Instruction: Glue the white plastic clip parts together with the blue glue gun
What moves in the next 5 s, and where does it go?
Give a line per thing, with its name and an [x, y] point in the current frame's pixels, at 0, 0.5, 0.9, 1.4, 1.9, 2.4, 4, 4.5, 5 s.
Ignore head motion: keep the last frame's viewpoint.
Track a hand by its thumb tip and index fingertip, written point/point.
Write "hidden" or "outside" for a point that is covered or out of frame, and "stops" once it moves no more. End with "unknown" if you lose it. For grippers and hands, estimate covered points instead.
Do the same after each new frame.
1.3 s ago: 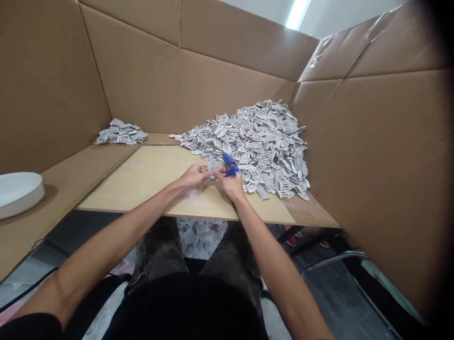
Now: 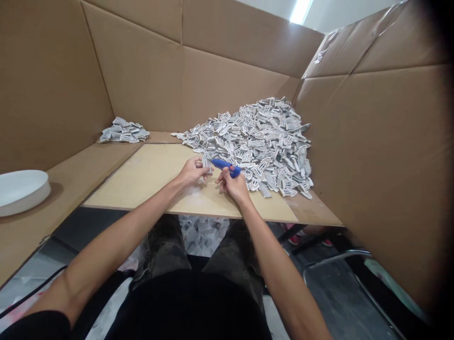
blue glue gun: [225, 166] [225, 166] [224, 166] [217, 172] [232, 166] [226, 168] [216, 174] [226, 170] [226, 170]
white plastic clip: [207, 163] [207, 161] [205, 163] [204, 163] [207, 164] [207, 170] [204, 170] [156, 143] hidden
left hand: [214, 169]/[209, 164] [214, 169]/[207, 163] [214, 169]/[207, 163] [210, 171]/[206, 165] [207, 164]/[204, 166] [210, 164]/[206, 165] [209, 166]/[203, 167] [168, 142]/[162, 141] unknown
right hand: [223, 165]/[220, 180] [222, 164]/[222, 182] [220, 164]/[220, 180] [208, 175]/[214, 179] [226, 164]/[225, 175] [222, 167]/[221, 180] [210, 179]/[216, 183] [218, 172]/[225, 180] [219, 172]/[226, 180]

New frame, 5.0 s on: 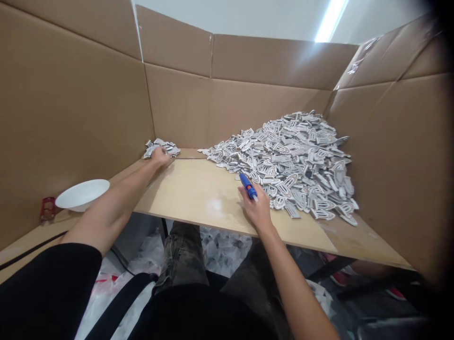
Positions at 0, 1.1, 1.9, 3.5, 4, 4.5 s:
blue glue gun: [248, 185] [262, 187] [270, 185] [255, 188] [267, 184] [255, 187]
white plastic clip: hidden hidden [240, 181] [241, 193] [245, 188] [236, 177]
right hand: [241, 187]/[247, 196] [251, 192]/[254, 192] [257, 186]/[259, 184] [246, 190]/[247, 195] [256, 184]/[257, 188] [246, 187]/[247, 193]

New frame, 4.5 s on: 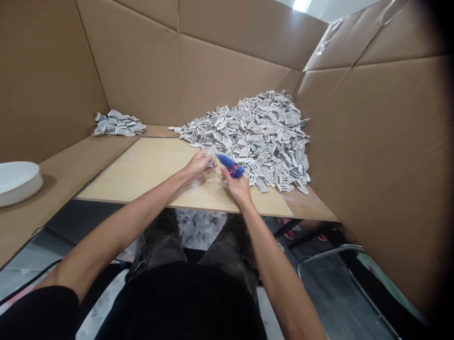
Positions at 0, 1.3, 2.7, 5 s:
blue glue gun: [230, 165] [221, 168] [229, 165] hidden
left hand: [216, 157]/[214, 156] [221, 160]/[215, 158] [215, 159]/[214, 160] [173, 142]/[176, 141]

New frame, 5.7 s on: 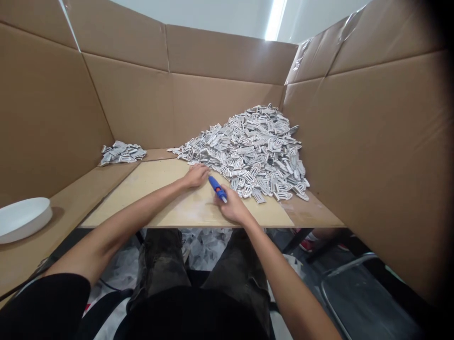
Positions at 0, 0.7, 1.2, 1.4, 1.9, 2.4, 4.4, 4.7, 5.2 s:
blue glue gun: [217, 187] [274, 175] [246, 171] [240, 171] [236, 174] [236, 174] [223, 180] stops
white plastic clip: hidden [239, 189] [210, 176] [210, 180] [211, 180] [213, 181] hidden [209, 172] [209, 172]
left hand: [208, 171]/[210, 171] [238, 193]/[242, 184] [215, 174]/[213, 176] [216, 172]/[212, 173] [218, 176]/[214, 177] [215, 185]/[215, 185] unknown
right hand: [215, 198]/[217, 195] [256, 176]/[259, 180] [234, 176]/[236, 176] [230, 178]/[231, 177] [225, 179]/[229, 180] [225, 181]/[229, 182] [216, 183]/[222, 189] stops

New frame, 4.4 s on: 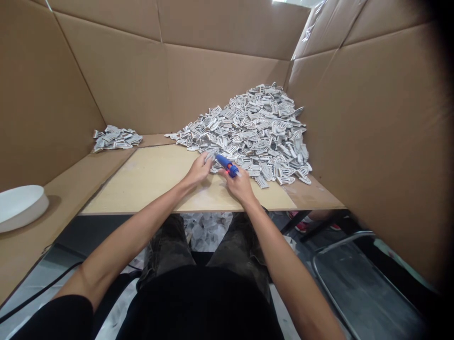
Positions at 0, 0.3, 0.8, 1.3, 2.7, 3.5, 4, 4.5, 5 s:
blue glue gun: [226, 164] [227, 165] [227, 164] [223, 165] [230, 164] [224, 168] [228, 165] [228, 165] [236, 164]
white plastic clip: hidden [211, 157] [211, 157] [210, 159] [213, 164] [212, 166] [181, 153] [134, 138] hidden
right hand: [219, 168]/[225, 174] [220, 167]/[224, 174] [219, 167]/[223, 174] [219, 170]/[222, 171] [224, 164]/[225, 174] [218, 171]/[223, 175] [225, 167]/[228, 171] [222, 167]/[229, 174] [232, 173]/[234, 170]

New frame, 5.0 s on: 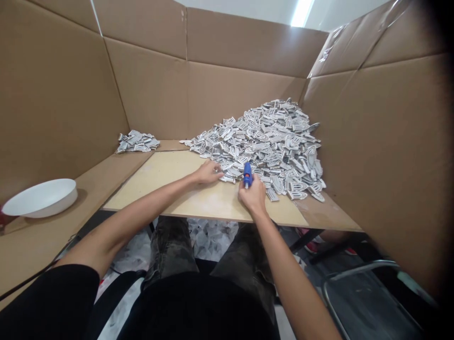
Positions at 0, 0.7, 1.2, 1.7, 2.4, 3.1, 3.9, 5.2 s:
blue glue gun: [248, 175] [240, 177] [253, 172] [249, 173] [249, 173] [248, 173] [240, 177] [237, 178]
white plastic clip: hidden [212, 164] [226, 178] [232, 180] [233, 181] [228, 174] [224, 167] hidden
left hand: [223, 175]/[221, 174] [218, 166]/[214, 165] [236, 172]/[229, 172] [237, 190]/[235, 185] [236, 191]/[237, 189] unknown
right hand: [243, 183]/[245, 180] [240, 190]/[239, 184] [241, 177]/[246, 177] [241, 177]/[244, 179] [241, 176]/[244, 180] [240, 176]/[244, 181] [232, 180]/[231, 178] [231, 183]/[231, 183]

